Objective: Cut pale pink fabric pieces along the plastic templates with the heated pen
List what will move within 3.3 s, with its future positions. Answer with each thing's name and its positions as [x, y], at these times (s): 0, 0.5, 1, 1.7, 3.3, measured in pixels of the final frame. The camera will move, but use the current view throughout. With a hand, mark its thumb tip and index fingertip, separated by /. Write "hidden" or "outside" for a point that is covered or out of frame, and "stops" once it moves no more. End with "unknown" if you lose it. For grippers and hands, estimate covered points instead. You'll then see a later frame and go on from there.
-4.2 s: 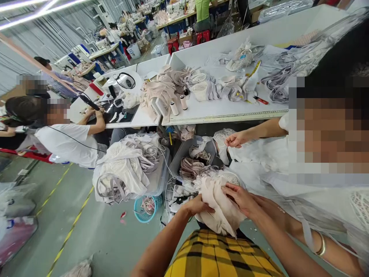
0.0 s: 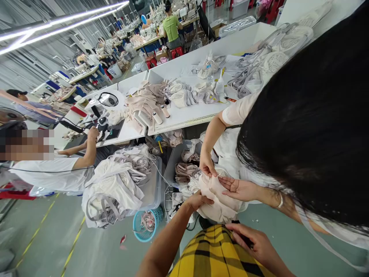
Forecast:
left hand: [215, 204]/[216, 195] [216, 204]/[216, 194] [216, 201]/[216, 197] [217, 200]/[218, 197] [214, 194]/[215, 197]

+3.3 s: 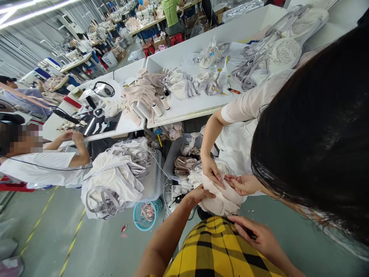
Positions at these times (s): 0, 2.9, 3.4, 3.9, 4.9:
small black hand tool: hidden [244, 244] hidden hidden [248, 228]
left hand: [215, 188]/[216, 190] [213, 188]/[215, 191] [214, 190]/[216, 192] [216, 192]/[217, 192] [216, 196]/[217, 193]

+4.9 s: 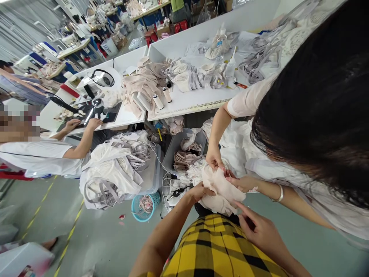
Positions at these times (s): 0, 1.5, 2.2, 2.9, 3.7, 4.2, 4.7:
small black hand tool: [249, 222] hidden hidden hidden hidden [241, 227] [241, 229]
left hand: [217, 191]/[217, 188] [215, 196]/[217, 187] [215, 197]/[217, 187] [213, 181]/[217, 185] [217, 186]/[219, 188] [220, 190]/[219, 187] [219, 189]/[219, 183]
right hand: [239, 216]/[230, 202] [224, 207]/[221, 190] [227, 197]/[223, 195] [223, 211]/[213, 208] [218, 224]/[207, 207] [229, 223]/[220, 216] [228, 224]/[219, 217]

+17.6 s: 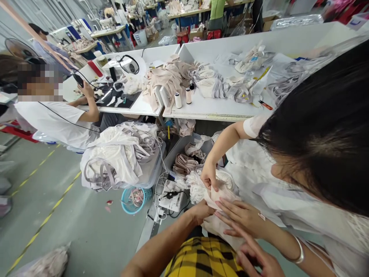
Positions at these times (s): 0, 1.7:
left hand: [223, 217]/[226, 209] [219, 206]/[220, 204]
right hand: [228, 235]/[222, 214] [234, 251]/[228, 244]

